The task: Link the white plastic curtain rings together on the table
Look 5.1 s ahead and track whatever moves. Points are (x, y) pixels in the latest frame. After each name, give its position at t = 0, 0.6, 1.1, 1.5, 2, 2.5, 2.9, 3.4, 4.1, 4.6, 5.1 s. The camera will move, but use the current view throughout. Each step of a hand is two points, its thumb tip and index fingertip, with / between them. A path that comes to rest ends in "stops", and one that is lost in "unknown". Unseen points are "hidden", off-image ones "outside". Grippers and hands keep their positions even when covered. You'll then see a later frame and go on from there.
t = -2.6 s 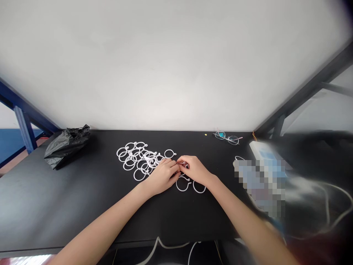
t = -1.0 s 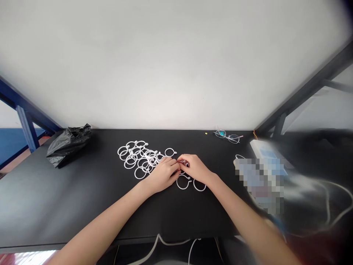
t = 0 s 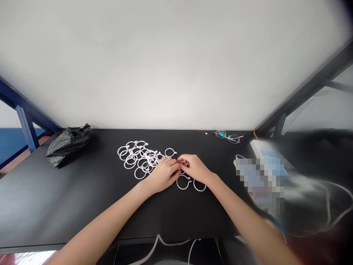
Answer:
white plastic curtain ring: (182, 169) (182, 170) (181, 168) (181, 165) (178, 158) (174, 161) (174, 161) (166, 159) hidden hidden hidden
white plastic curtain ring: (183, 182) (183, 182) (183, 182) (183, 182) (183, 182) (183, 182) (183, 182) (183, 182) (179, 174) (173, 162) (170, 164)
left hand: (180, 171)/(178, 174) (180, 171)/(179, 173) (181, 173)/(178, 174) (181, 172)/(178, 172) (179, 162)/(176, 166) (175, 159)/(178, 164) (176, 161)/(178, 166) (173, 159)/(170, 155) (175, 160)/(176, 156) (179, 163)/(167, 169) (173, 159)/(171, 169)
right hand: (181, 164)/(178, 166) (180, 164)/(178, 166) (180, 164)/(177, 167) (179, 161)/(177, 163) (181, 152)/(180, 154) (178, 158)/(180, 162) (179, 158)/(183, 167) (177, 167)/(183, 166) (178, 168)/(181, 171) (178, 159)/(178, 160) (175, 163)/(175, 165)

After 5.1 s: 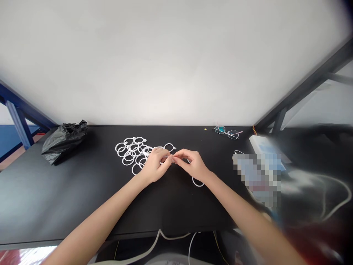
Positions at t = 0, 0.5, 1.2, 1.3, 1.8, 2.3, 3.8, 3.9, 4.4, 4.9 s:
white plastic curtain ring: (192, 160) (192, 160) (192, 159) (191, 159) (190, 159) (188, 158) (171, 154) (170, 152) (167, 155) hidden
left hand: (172, 155)/(169, 164) (169, 156)/(167, 167) (176, 161)/(168, 156) (175, 161)/(167, 156) (174, 159)/(167, 154) (176, 158)/(172, 156) (178, 159)/(178, 151) (175, 156)/(176, 147) (169, 156)/(172, 152) (195, 196)/(200, 181)
right hand: (174, 159)/(174, 161) (174, 161)/(179, 170) (185, 152)/(189, 155) (185, 154)/(188, 156) (188, 157)/(187, 158) (187, 157)/(185, 158) (180, 151)/(180, 154) (181, 149)/(182, 153) (192, 145)/(193, 147) (197, 138)/(196, 140)

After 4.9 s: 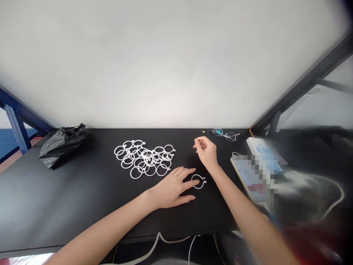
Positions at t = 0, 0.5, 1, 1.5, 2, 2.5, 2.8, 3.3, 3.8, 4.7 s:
pile of white curtain rings: (143, 158) (143, 158) (143, 158) (143, 158) (143, 158) (143, 158) (143, 158) (143, 158) (146, 160) (157, 164)
white plastic curtain ring: (197, 181) (188, 174) (176, 158) (171, 159) (169, 163) (168, 165) (169, 164) hidden hidden hidden
left hand: (194, 198)/(199, 183) (188, 179)/(186, 182) (178, 158)/(180, 162) (174, 157)/(176, 159) (170, 159)/(167, 172) (169, 160)/(164, 173) (171, 160)/(169, 170) (170, 158)/(167, 158) (156, 143)/(154, 139) (162, 151)/(162, 145)
right hand: (195, 140)/(195, 143) (191, 142)/(191, 144) (181, 150)/(180, 154) (175, 157)/(177, 161) (175, 160)/(181, 170) (173, 161)/(179, 170) (179, 156)/(179, 165) (183, 150)/(183, 154) (181, 152)/(180, 154) (165, 174)/(166, 152)

